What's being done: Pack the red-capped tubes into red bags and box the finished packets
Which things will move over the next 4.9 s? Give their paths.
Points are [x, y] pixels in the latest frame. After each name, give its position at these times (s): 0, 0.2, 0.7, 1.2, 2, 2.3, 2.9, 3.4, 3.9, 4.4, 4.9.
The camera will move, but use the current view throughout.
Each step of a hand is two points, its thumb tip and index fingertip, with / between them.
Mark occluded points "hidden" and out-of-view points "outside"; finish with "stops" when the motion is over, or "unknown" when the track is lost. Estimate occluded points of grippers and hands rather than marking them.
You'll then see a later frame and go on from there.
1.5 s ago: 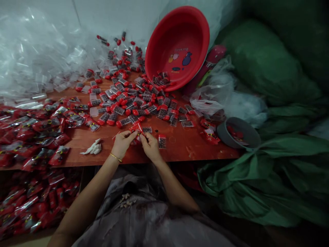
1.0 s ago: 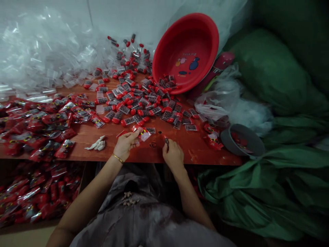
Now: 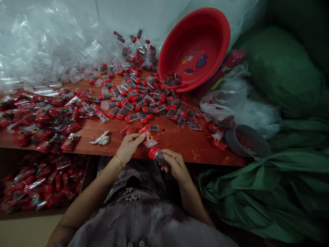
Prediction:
red printed bag: [148, 137] [149, 135] [148, 139] [149, 138] [151, 139] [151, 138] [152, 144] [151, 146] [144, 141] [144, 136] [143, 137]
red-capped tube: [157, 155] [156, 155] [157, 156] [159, 156] [158, 152] [156, 149] [155, 148] [152, 149] [147, 145] [145, 142] [144, 142]
left hand: [148, 134]/[147, 140] [150, 136]/[148, 139] [151, 136]/[149, 139] [151, 137]/[150, 140] [157, 145]/[154, 148] [156, 144]/[154, 145] [152, 141]/[152, 143] [151, 140]/[149, 146] [149, 135]/[150, 138] [145, 133]/[148, 137] [144, 135]/[147, 141]
right hand: [162, 154]/[155, 155] [160, 153]/[154, 154] [161, 154]/[155, 156] [163, 155]/[157, 157] [163, 150]/[157, 152] [162, 148]/[156, 151] [161, 145]/[155, 149] [158, 145]/[152, 147] [151, 143]/[147, 141] [151, 142]/[146, 143] [150, 139]/[146, 142]

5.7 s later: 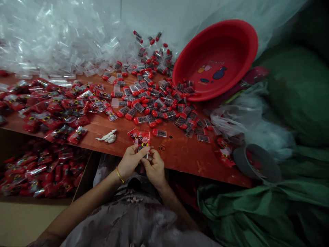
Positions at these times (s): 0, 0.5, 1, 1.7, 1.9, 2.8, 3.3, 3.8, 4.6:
red printed bag: [143, 141] [131, 147] hidden hidden hidden hidden hidden hidden hidden
red-capped tube: [144, 146] [131, 151] hidden hidden hidden hidden hidden hidden hidden
red printed bag: [152, 137] [152, 137] [147, 137] [144, 146] [144, 146] [139, 136] [144, 141] stops
red-capped tube: [160, 133] [160, 133] [160, 133] [160, 133] [160, 133] [158, 133] [153, 158] [150, 157] [149, 151]
left hand: [151, 147]/[150, 151] [136, 153]/[137, 155] [58, 147]/[50, 143] [145, 146]/[146, 150] [146, 146]/[146, 150] [140, 135]/[138, 137] [144, 139]/[145, 139] [145, 143]/[146, 142] [150, 142]/[147, 143]
right hand: [141, 157]/[143, 153] [135, 158]/[139, 155] [148, 142]/[147, 139] [148, 149]/[144, 151] [148, 148]/[146, 155] [159, 138]/[160, 130] [158, 154]/[151, 158] [155, 153]/[150, 158] [155, 147]/[151, 148]

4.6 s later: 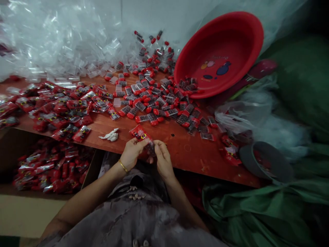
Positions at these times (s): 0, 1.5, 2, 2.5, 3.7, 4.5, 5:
red printed bag: [145, 140] [146, 137] [149, 136] [158, 139] [166, 148] hidden hidden
red-capped tube: [150, 148] [151, 144] [153, 143] [159, 140] [167, 148] hidden hidden
left hand: [151, 139]/[148, 141] [152, 141]/[154, 146] [154, 140]/[154, 147] [163, 145]/[165, 145] [163, 150]/[165, 145] unknown
right hand: [156, 145]/[152, 146] [154, 145]/[152, 147] [158, 144]/[156, 147] [166, 144]/[164, 139] [167, 150]/[164, 148] [183, 118]/[191, 114] [182, 117]/[183, 109]

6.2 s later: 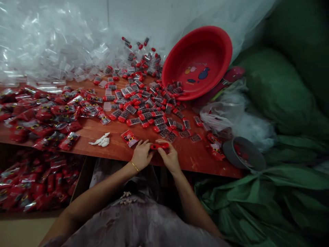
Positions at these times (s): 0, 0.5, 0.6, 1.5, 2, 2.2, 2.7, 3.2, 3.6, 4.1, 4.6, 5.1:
red printed bag: [130, 138] [130, 138] [130, 138] [130, 138] [130, 138] [130, 138] [130, 138] [130, 138] [130, 138] [134, 134] stops
left hand: [154, 150]/[155, 146] [157, 150]/[157, 145] [156, 150]/[157, 145] [155, 149]/[158, 144] [151, 151]/[151, 143] [135, 140]/[136, 134] [126, 136]/[125, 130] [109, 137]/[108, 131] [132, 140]/[132, 135] [132, 137]/[133, 132] [131, 139]/[130, 132] [131, 132]/[132, 130]
right hand: [162, 146]/[159, 141] [155, 133]/[145, 135] [151, 135]/[145, 134] [171, 138]/[157, 136] [158, 143]/[161, 140] [160, 138]/[163, 136] [140, 146]/[141, 139] [140, 144]/[138, 141] [141, 144]/[138, 142] [137, 139]/[137, 138] [139, 133]/[138, 136] [141, 131]/[139, 137]

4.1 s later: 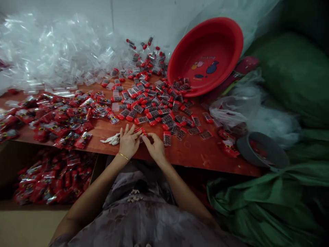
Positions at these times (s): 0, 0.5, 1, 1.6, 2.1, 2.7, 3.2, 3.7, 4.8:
red printed bag: [142, 133] [143, 133] [143, 131] [146, 134] [147, 133] [146, 134] [149, 138] [153, 133] [149, 141]
red-capped tube: [167, 139] [167, 139] [167, 139] [167, 139] [168, 137] [165, 147] [161, 146] [160, 140] [155, 143]
left hand: [140, 136]/[141, 131] [139, 137]/[138, 131] [140, 131]/[140, 129] [148, 132]/[148, 134] [148, 130]/[144, 132] [148, 132]/[145, 133] [149, 134]/[148, 135] [157, 142]/[154, 141] [153, 135]/[154, 138]
right hand: [145, 137]/[145, 136] [147, 132]/[146, 134] [149, 129]/[147, 136] [151, 134]/[148, 138] [165, 139]/[173, 138] [168, 149]/[166, 148] [163, 147]/[161, 148] [161, 142]/[160, 141] [154, 144]/[152, 142]

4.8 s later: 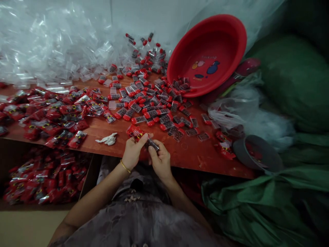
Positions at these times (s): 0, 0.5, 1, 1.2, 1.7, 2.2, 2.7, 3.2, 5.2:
red printed bag: [145, 142] [146, 137] [159, 143] [160, 144] [163, 147] [163, 148] [162, 149] [162, 148] hidden
red-capped tube: [152, 145] [152, 143] [159, 145] [160, 146] [163, 148] [164, 148] [162, 149] [163, 148] hidden
left hand: [150, 137]/[151, 140] [153, 139]/[153, 138] [163, 150]/[164, 148] [164, 150]/[164, 147] [163, 154]/[164, 145] [161, 154]/[161, 146] [157, 152]/[159, 146] [162, 155]/[164, 143] unknown
right hand: [150, 146]/[149, 144] [150, 148]/[149, 144] [167, 149]/[164, 148] [168, 149]/[165, 149] [166, 151]/[164, 151] [160, 153]/[159, 148] [156, 152]/[157, 147] [156, 152]/[157, 150] [173, 138]/[179, 132]

